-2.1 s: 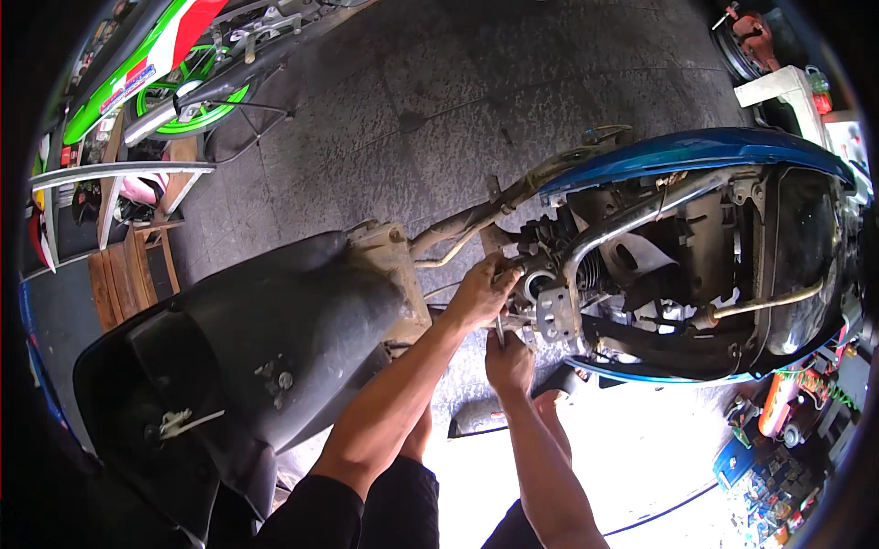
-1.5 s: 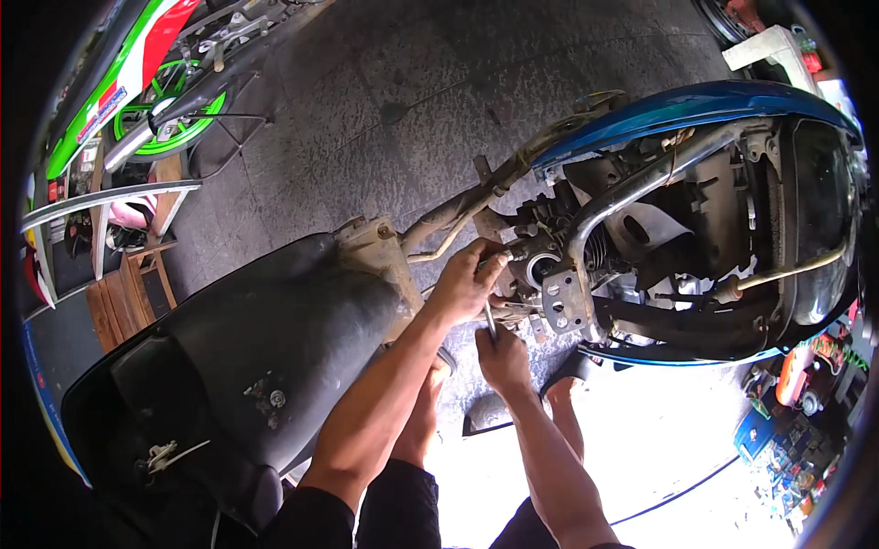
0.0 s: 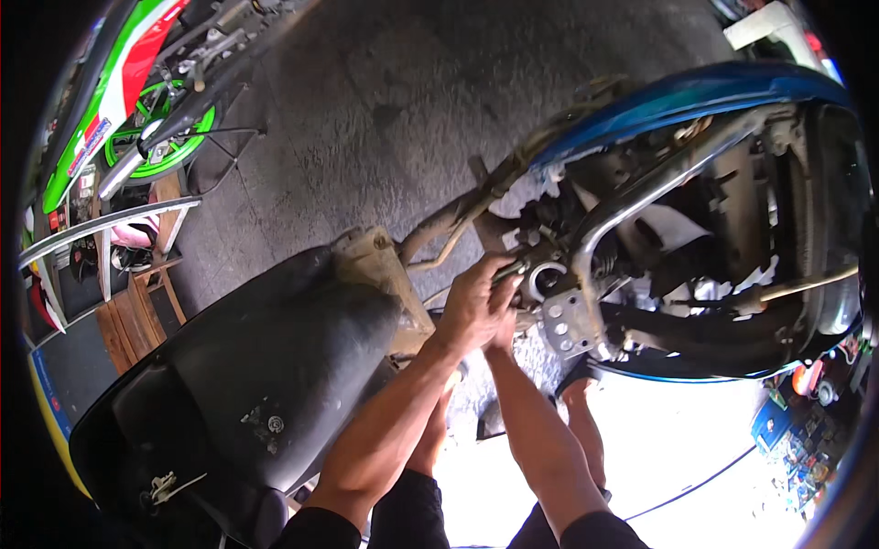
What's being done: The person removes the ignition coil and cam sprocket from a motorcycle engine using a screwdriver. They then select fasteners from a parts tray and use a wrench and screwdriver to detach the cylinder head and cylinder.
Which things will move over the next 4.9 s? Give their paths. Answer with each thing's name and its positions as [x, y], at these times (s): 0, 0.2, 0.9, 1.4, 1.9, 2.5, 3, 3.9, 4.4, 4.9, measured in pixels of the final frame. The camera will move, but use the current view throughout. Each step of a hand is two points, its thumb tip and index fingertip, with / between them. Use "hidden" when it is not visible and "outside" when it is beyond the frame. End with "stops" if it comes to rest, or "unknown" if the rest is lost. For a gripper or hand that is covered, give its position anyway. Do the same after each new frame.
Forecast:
long metal socket wrench: [500, 291] [499, 329] [506, 287] [513, 329] [497, 287] [504, 327] [470, 292] [506, 330] [503, 331] [501, 339]
left hand: [522, 279]/[516, 265] [521, 267]/[517, 270] [551, 274]/[546, 260] [522, 260]/[519, 272] [529, 271]/[524, 261] [518, 260]/[512, 267] [534, 276]/[529, 263] [522, 263]/[516, 274] [522, 262]/[515, 271] [511, 269]/[510, 278]
right hand: [473, 307]/[484, 300] [499, 351]/[504, 357] [502, 302]/[509, 291] [515, 357]/[523, 364] [483, 311]/[493, 297] [507, 355]/[520, 357] [483, 314]/[495, 304] [510, 353]/[523, 364] [507, 353]/[519, 359] [503, 362]/[512, 371]

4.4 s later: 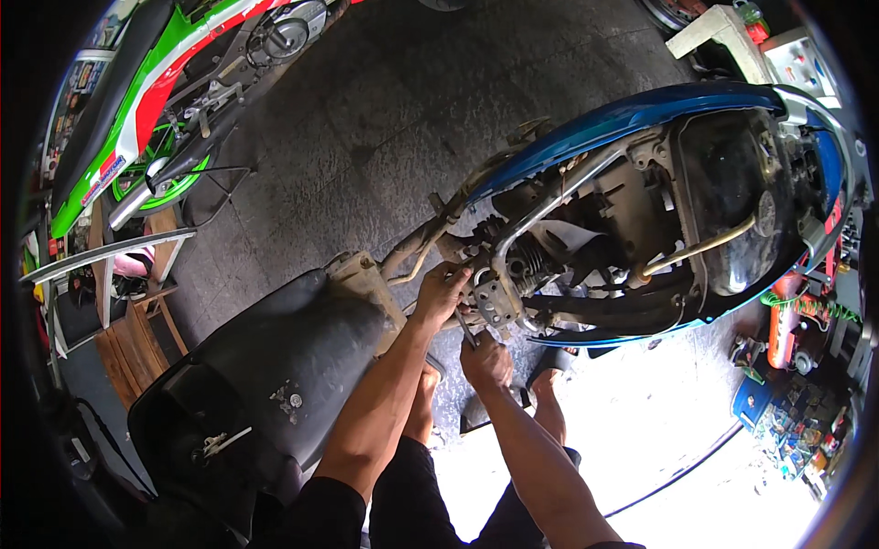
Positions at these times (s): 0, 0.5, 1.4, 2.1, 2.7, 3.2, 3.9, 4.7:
long metal socket wrench: [461, 323] [460, 329] [471, 337] stops
left hand: [470, 268]/[466, 276] [462, 274]/[463, 281] [474, 292]/[473, 300] [468, 291]/[470, 297] [473, 292]/[475, 299] stops
right hand: [467, 340]/[477, 346] [464, 348]/[473, 356] [476, 355]/[482, 357] [476, 364]/[481, 370] [482, 371]/[483, 376] [481, 376]/[483, 382] [480, 374]/[480, 378] [482, 366]/[486, 369]

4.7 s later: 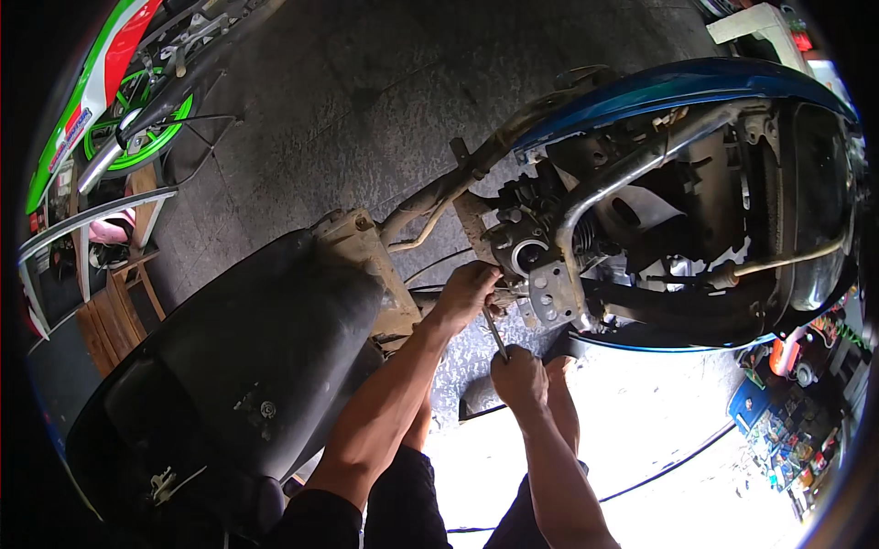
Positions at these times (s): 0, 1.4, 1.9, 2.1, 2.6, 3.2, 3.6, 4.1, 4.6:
long metal socket wrench: [493, 329] [487, 328] [489, 323] [494, 292] [503, 323] [490, 298] [499, 322] [484, 325] [484, 319]
right hand: [502, 357]/[505, 359] [487, 355]/[491, 363] [489, 340]/[495, 339] [479, 316]/[485, 308] [506, 350]/[512, 355] [474, 313]/[482, 309] [504, 349]/[511, 355] [487, 337]/[498, 335] [490, 342]/[495, 345]

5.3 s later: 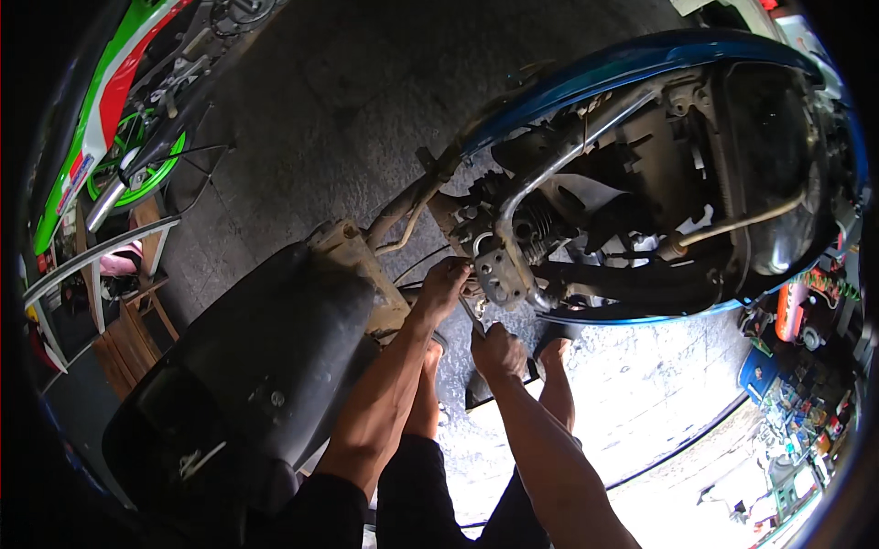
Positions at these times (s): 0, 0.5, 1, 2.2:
long metal socket wrench: [472, 316] [446, 302] [428, 304] [468, 306]
left hand: [459, 263]/[464, 263] [457, 267]/[454, 262] [395, 247]/[406, 249] [463, 250]/[464, 262]
right hand: [469, 329]/[484, 333] [453, 309]/[458, 310] [423, 322]/[433, 323] [470, 335]/[478, 340]

